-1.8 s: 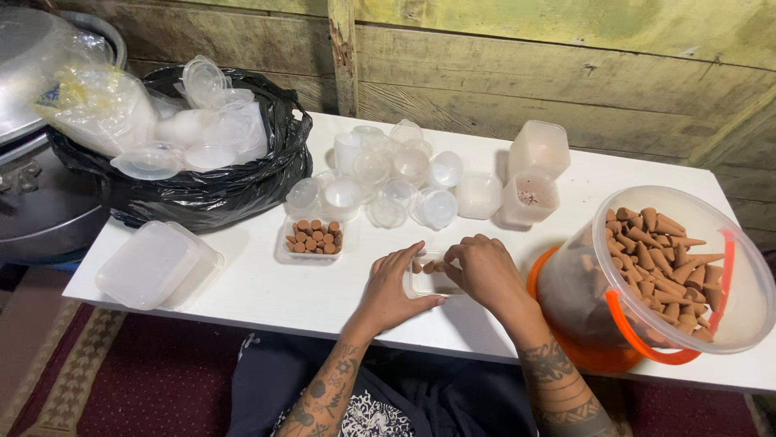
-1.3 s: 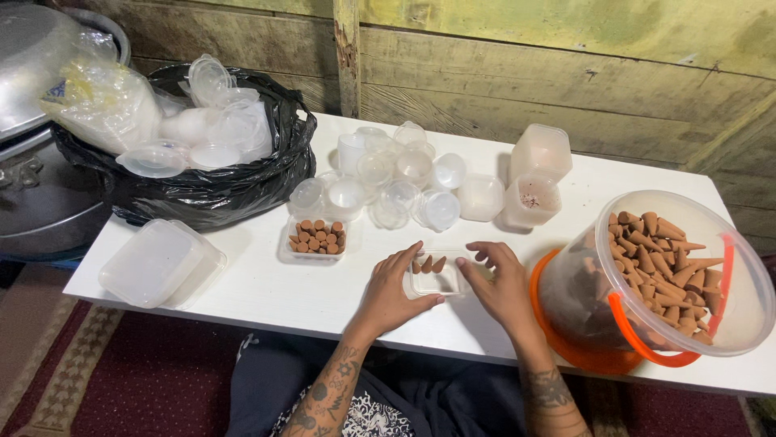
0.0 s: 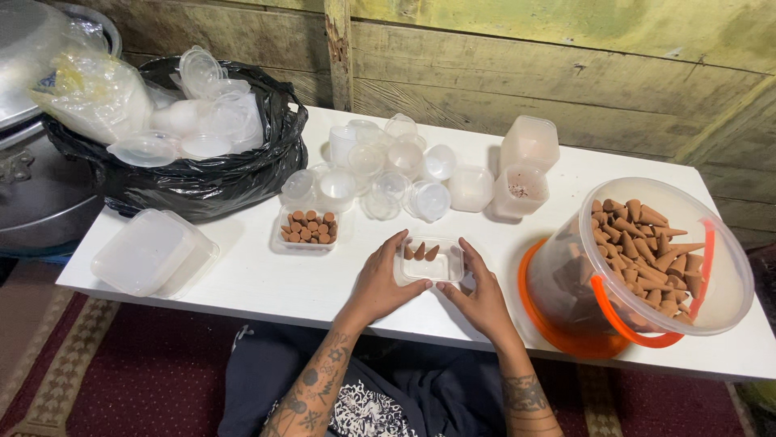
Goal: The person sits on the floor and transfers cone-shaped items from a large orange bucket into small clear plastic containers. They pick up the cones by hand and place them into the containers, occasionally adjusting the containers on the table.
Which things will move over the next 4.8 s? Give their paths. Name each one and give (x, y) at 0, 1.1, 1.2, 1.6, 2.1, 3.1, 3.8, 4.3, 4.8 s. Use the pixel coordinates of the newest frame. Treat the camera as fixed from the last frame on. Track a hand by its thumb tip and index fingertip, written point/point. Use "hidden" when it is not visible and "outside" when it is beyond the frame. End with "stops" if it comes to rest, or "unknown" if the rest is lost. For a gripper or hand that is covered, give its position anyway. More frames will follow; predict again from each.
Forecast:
clear rectangular plastic lid: (139, 251) (139, 251) (139, 251) (139, 251) (136, 246) (144, 239) (142, 201) (321, 229) (309, 224)
left hand: (429, 287)/(406, 232) (430, 290)/(403, 229) (414, 285)/(392, 229) (228, 237)/(214, 219) (170, 266)/(163, 256) (158, 259)/(159, 256) (131, 240)/(131, 239) (298, 245)/(286, 225) (290, 232)/(277, 230)
right hand: (436, 285)/(460, 238) (438, 288)/(463, 242) (438, 289)/(463, 242) (440, 286)/(463, 237) (293, 262)/(291, 248) (191, 227)/(179, 209) (209, 224)/(210, 193) (349, 223)/(354, 210) (337, 212)/(340, 203)

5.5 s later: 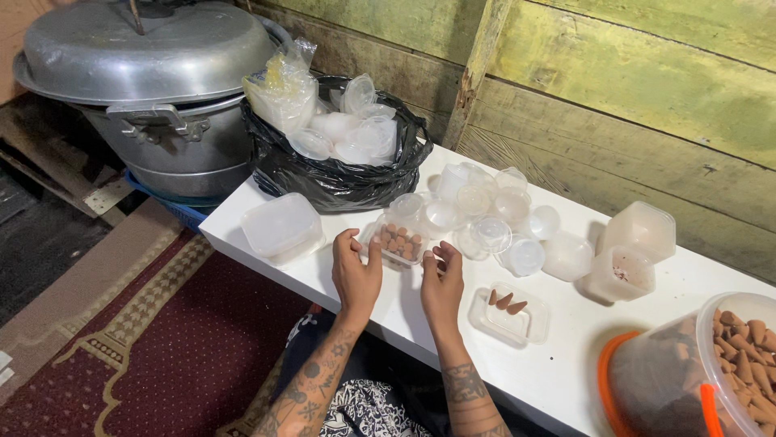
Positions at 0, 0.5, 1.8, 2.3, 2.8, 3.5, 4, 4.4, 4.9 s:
brown incense cone: hidden hidden hidden hidden hidden (518, 309) (496, 295) stops
left hand: (372, 242)/(356, 234) (485, 298)/(477, 287) (503, 296)/(495, 287) outside outside (541, 303)/(546, 293) (504, 301)/(501, 285) (492, 298)/(505, 281) (488, 301)/(501, 283)
right hand: (429, 254)/(443, 246) (550, 315)/(559, 307) (576, 358)/(572, 346) outside (743, 366)/(751, 364) (758, 335)/outside (532, 299)/(540, 296) (522, 310)/(525, 302) (527, 314)/(532, 313)

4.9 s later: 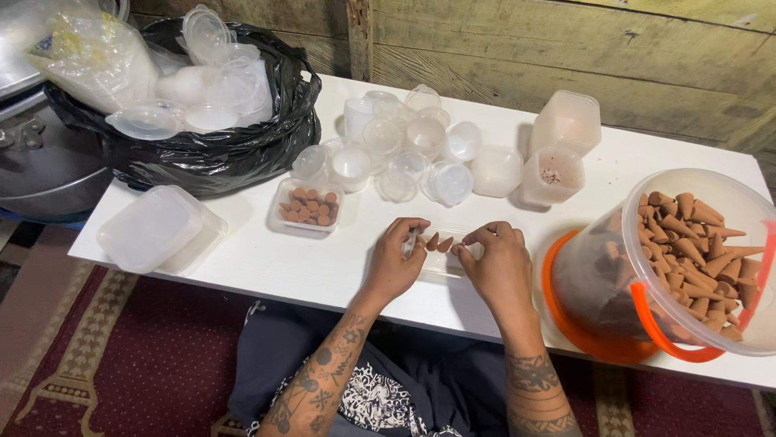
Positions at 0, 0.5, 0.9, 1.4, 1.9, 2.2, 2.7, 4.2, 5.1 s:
left hand: (417, 247)/(428, 224) (419, 239)/(427, 226) (431, 242)/(427, 230) (460, 266)/(456, 254) (459, 265)/(460, 242) (458, 265)/(458, 247) (457, 265)/(456, 244) (457, 285)/(433, 228) (439, 266)/(435, 231)
right hand: (461, 249)/(467, 245) (471, 239)/(476, 230) (471, 245)/(470, 239) (469, 243)/(465, 244) (470, 243)/(466, 246) (471, 243)/(465, 245) (471, 244)/(466, 246) (478, 248)/(478, 236) (462, 253)/(455, 240)

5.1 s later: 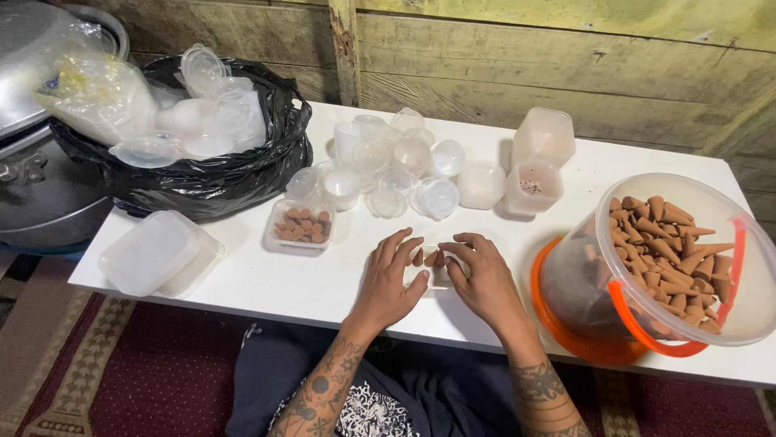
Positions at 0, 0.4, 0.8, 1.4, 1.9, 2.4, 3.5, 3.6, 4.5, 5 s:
left hand: (426, 274)/(421, 241) (427, 275)/(421, 241) (433, 276)/(423, 239) (438, 266)/(425, 235) (699, 242)/(701, 218) (661, 251)/(664, 229) (421, 261)/(411, 238) (430, 270)/(418, 241) (404, 262)/(413, 245) (396, 267)/(410, 246)
right hand: (448, 260)/(441, 249) (447, 256)/(448, 239) (480, 261)/(478, 251) (645, 325)/(640, 296) (724, 234)/(726, 220) (703, 247)/(702, 240) (462, 275)/(461, 261) (454, 271)/(455, 256) (437, 272)/(435, 264) (421, 279)/(412, 267)

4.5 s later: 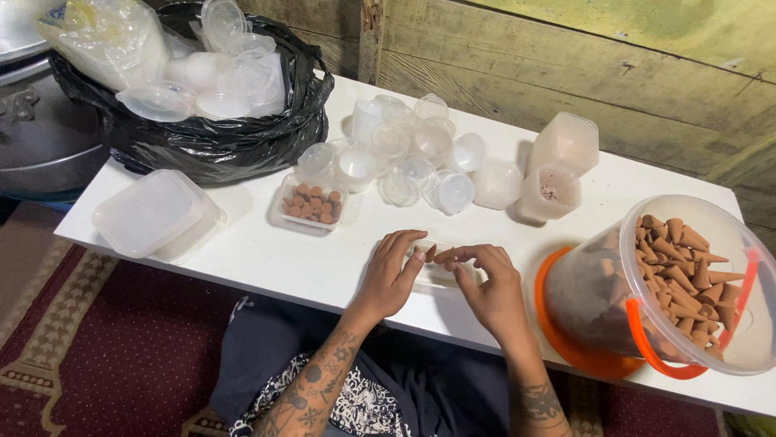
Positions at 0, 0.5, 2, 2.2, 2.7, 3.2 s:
left hand: (419, 252)/(428, 236) (408, 256)/(423, 237) (410, 256)/(421, 244) (420, 256)/(426, 248) (431, 264)/(428, 259) (425, 263)/(418, 261)
right hand: (449, 266)/(449, 257) (431, 271)/(424, 258) (465, 271)/(456, 246) stops

